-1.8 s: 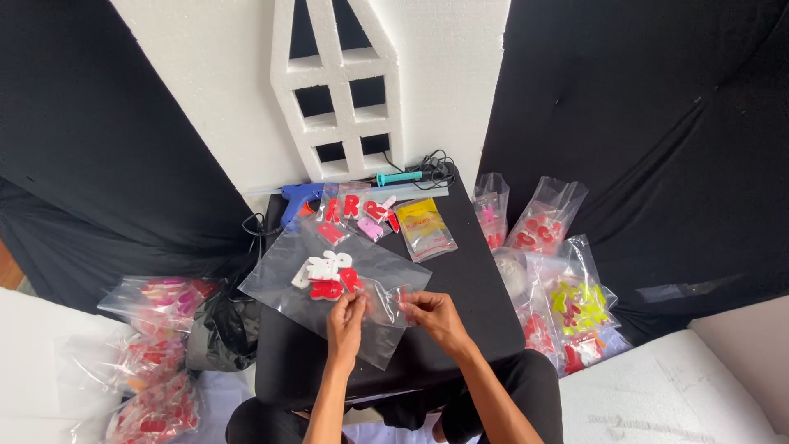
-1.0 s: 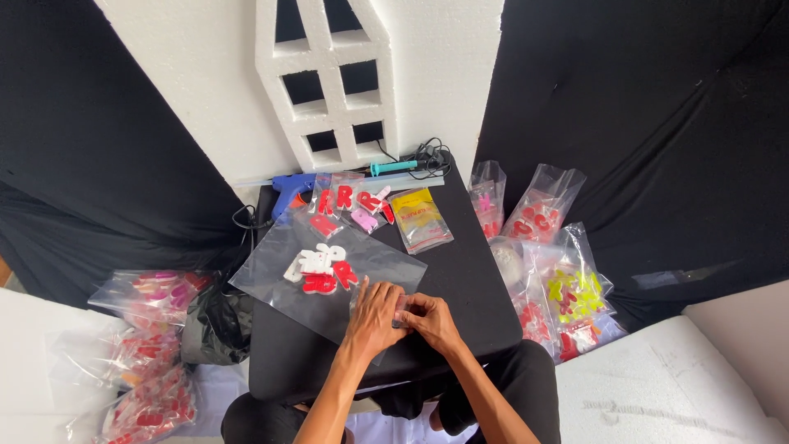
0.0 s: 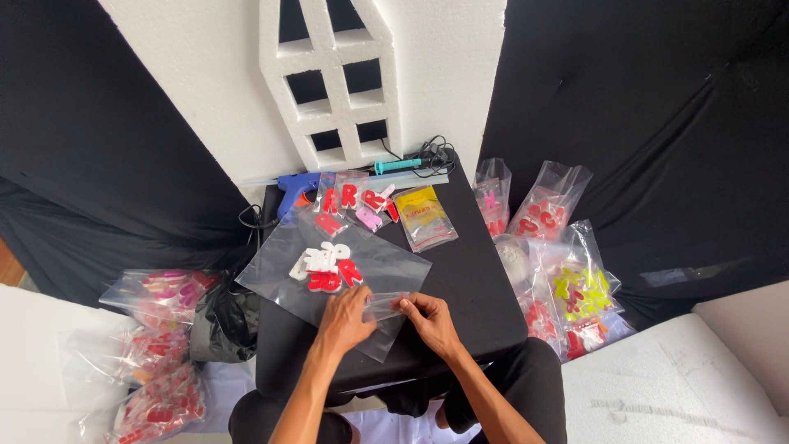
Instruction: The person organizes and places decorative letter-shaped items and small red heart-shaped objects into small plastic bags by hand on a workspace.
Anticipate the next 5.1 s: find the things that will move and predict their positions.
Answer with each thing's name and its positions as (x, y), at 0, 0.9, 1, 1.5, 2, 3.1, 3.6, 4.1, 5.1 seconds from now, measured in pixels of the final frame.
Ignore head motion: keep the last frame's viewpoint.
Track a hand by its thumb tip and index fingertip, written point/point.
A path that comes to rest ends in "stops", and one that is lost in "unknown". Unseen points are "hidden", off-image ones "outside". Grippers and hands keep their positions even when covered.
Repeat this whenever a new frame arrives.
small clear zip bag: (385, 307) (389, 308) (387, 307) (348, 311) (340, 311) (373, 307) (368, 301) (367, 303) (319, 317)
red letter R: (349, 271) (349, 271) (349, 271) (349, 271) (349, 271) (349, 271) (349, 271) (345, 275) (417, 304)
left hand: (372, 318)/(370, 299) (390, 314)/(391, 301) (392, 313)/(387, 299) (364, 324)/(353, 308) (373, 313)/(360, 299) (381, 305)/(374, 301) (377, 299)/(369, 292) (385, 304)/(375, 291) (331, 315)/(320, 300)
right hand: (399, 299)/(393, 310) (394, 317)/(389, 320) (402, 311)/(390, 308) (414, 274)/(424, 262) (409, 271)/(416, 277) (400, 290)/(425, 270) (393, 310)/(395, 299) (369, 319)/(368, 306) (423, 321)/(420, 296)

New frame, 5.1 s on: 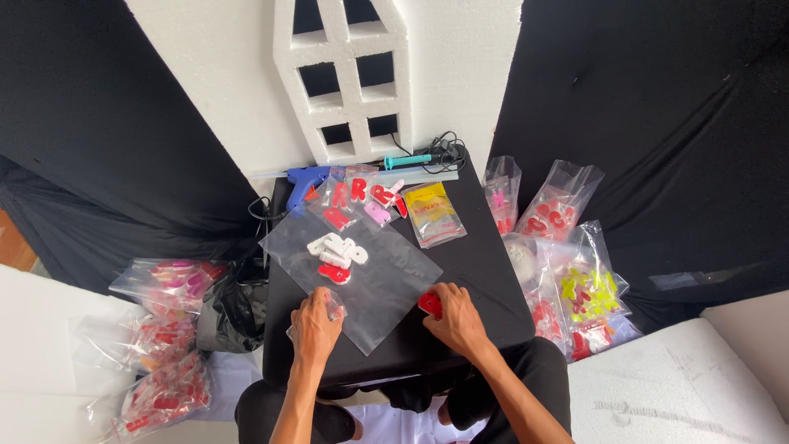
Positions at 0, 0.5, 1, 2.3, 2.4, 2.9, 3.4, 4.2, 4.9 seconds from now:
small clear zip bag: (328, 313) (356, 305) (378, 311) (384, 328) (385, 327) (385, 325) (390, 332) (386, 330) (385, 309)
red letter R: (429, 303) (425, 285) (394, 297) (379, 330) (380, 330) (380, 330) (383, 337) (381, 337) (379, 319)
left hand: (340, 312)/(330, 297) (377, 309)/(360, 294) (397, 315)/(383, 295) (396, 326)/(388, 302) (388, 318)/(386, 314) (386, 296)/(385, 301) (388, 297)/(389, 306) (378, 290)/(380, 304) (365, 283)/(372, 292)
right hand: (433, 321)/(429, 295) (419, 287)/(433, 270) (392, 295)/(407, 290) (401, 312)/(392, 312) (402, 310)/(394, 309) (402, 299)/(402, 303) (394, 301)/(397, 305) (408, 305)/(412, 311) (401, 319)/(401, 316)

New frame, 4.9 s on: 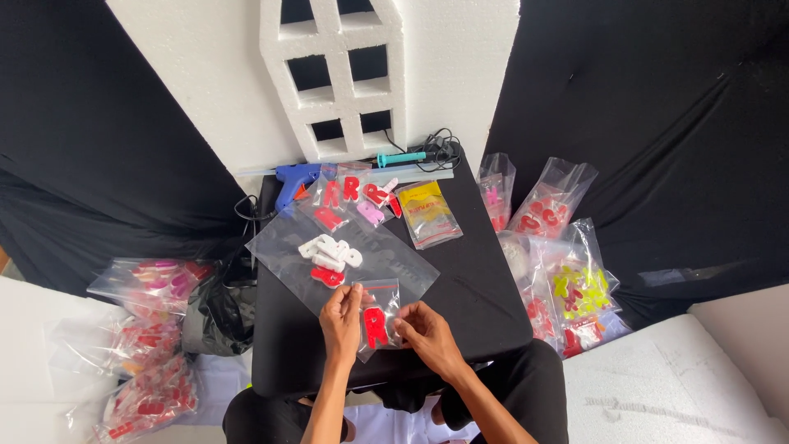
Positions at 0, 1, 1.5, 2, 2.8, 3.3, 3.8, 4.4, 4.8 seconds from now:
small clear zip bag: (381, 316) (362, 188) stops
red letter R: (375, 327) (364, 188) (364, 181) stops
small clear zip bag: hidden hidden hidden hidden hidden hidden (444, 250) (448, 288) (455, 298)
left hand: (359, 288)/(366, 298) (379, 321)/(363, 307) (372, 320)/(360, 308) (415, 269)/(408, 259) (422, 237)/(423, 233) (424, 244)/(425, 238) (426, 239)/(425, 238) (417, 238)/(418, 231) (420, 242)/(419, 231)
right hand: (397, 325)/(397, 321) (371, 190)/(375, 186) (445, 246)/(442, 227) (445, 236)/(444, 225) (436, 242)/(432, 237) (442, 242)/(438, 242) (453, 269)/(450, 266) (470, 313)/(473, 305) (470, 321)/(464, 318)

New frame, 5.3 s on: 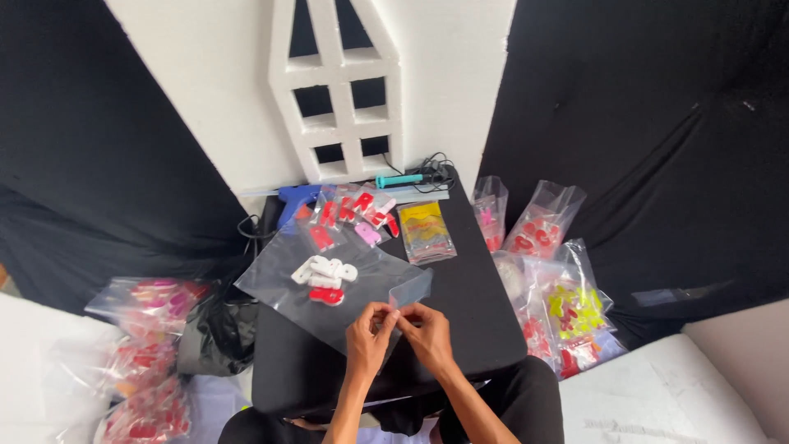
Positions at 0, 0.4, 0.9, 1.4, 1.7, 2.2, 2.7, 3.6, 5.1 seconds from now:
small clear zip bag: (409, 291) (392, 303) (388, 303) (389, 299) (388, 300) (384, 294) (379, 302) (399, 318) (358, 341)
left hand: (397, 315)/(392, 314) (377, 319)/(373, 330) (372, 321)/(377, 326) (380, 315)/(376, 334) (377, 317)/(371, 331) (376, 317)/(369, 329) (385, 307)/(382, 310) (402, 340)/(401, 286) (396, 342)/(384, 326)
right hand: (395, 318)/(397, 320) (376, 329)/(383, 333) (378, 326)/(385, 329) (382, 322)/(386, 316) (381, 320)/(388, 318) (392, 317)/(383, 309) (394, 309)/(391, 297) (394, 327)/(393, 315) (413, 289)/(420, 290)

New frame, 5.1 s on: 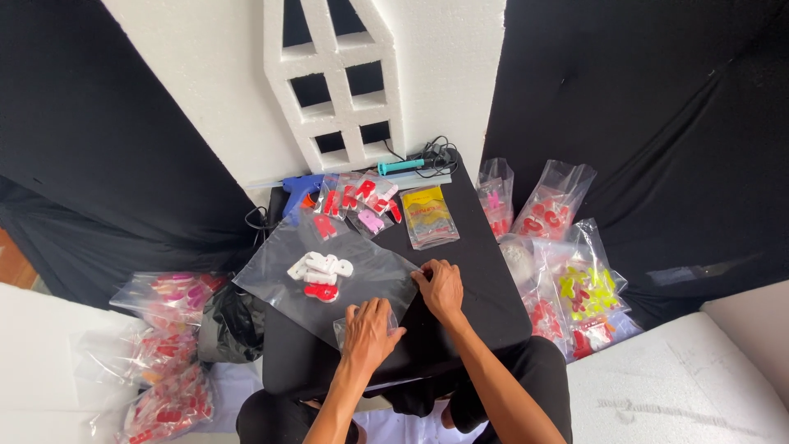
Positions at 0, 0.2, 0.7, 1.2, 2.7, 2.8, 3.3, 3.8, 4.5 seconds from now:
small clear zip bag: (361, 329) (360, 328) (358, 332) (351, 325) (303, 350) (303, 350) (362, 321) (377, 321) (384, 323)
red letter R: hidden hidden hidden hidden (412, 294) (418, 298) (399, 300) (386, 310) hidden
left hand: (400, 330)/(387, 314) (398, 324)/(383, 304) (400, 315)/(384, 298) (385, 298)/(383, 299) (342, 337)/(321, 319) (343, 337)/(321, 317) (387, 324)/(365, 306) (399, 321)/(381, 304) (395, 324)/(389, 303)
right hand: (416, 276)/(423, 277) (414, 272)/(420, 279) (417, 271)/(428, 260) (398, 310)/(383, 300) (420, 306)/(423, 290) (428, 307)/(428, 290) (414, 308)/(422, 294) (401, 318)/(404, 306) (392, 328)/(394, 335)

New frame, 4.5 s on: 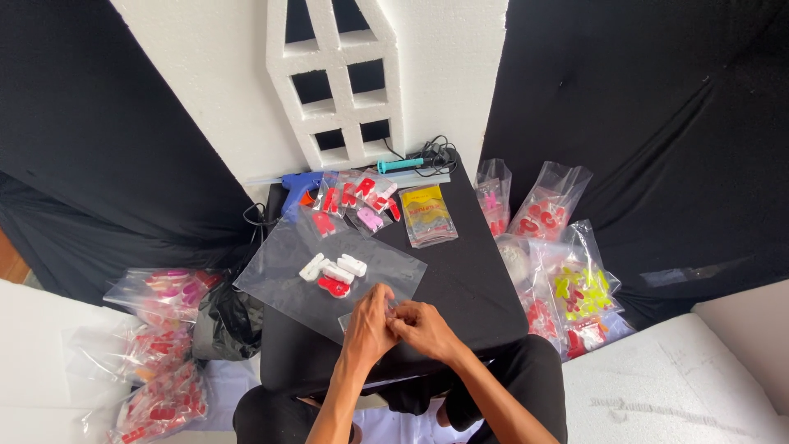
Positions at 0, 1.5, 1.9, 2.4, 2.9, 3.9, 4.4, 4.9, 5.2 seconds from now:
small clear zip bag: (385, 318) (392, 324) (395, 312) (398, 294) (336, 215) (345, 179) stops
red letter R: hidden (397, 333) (404, 319) (406, 302) (348, 205) (347, 172) stops
left hand: (396, 319)/(390, 298) (375, 300)/(385, 303) (376, 294)/(387, 295) (368, 301)/(363, 295) (374, 331)/(361, 320) (360, 328)/(349, 318) (401, 270)/(395, 261) (416, 237)/(415, 227) (416, 236)/(418, 231)
right hand: (392, 323)/(394, 330) (418, 296)/(417, 301) (402, 319)/(410, 288) (408, 317)/(405, 311) (352, 224)/(353, 207) (443, 249)/(435, 225) (436, 238)/(432, 230) (431, 240)/(427, 235) (432, 235)/(435, 237)

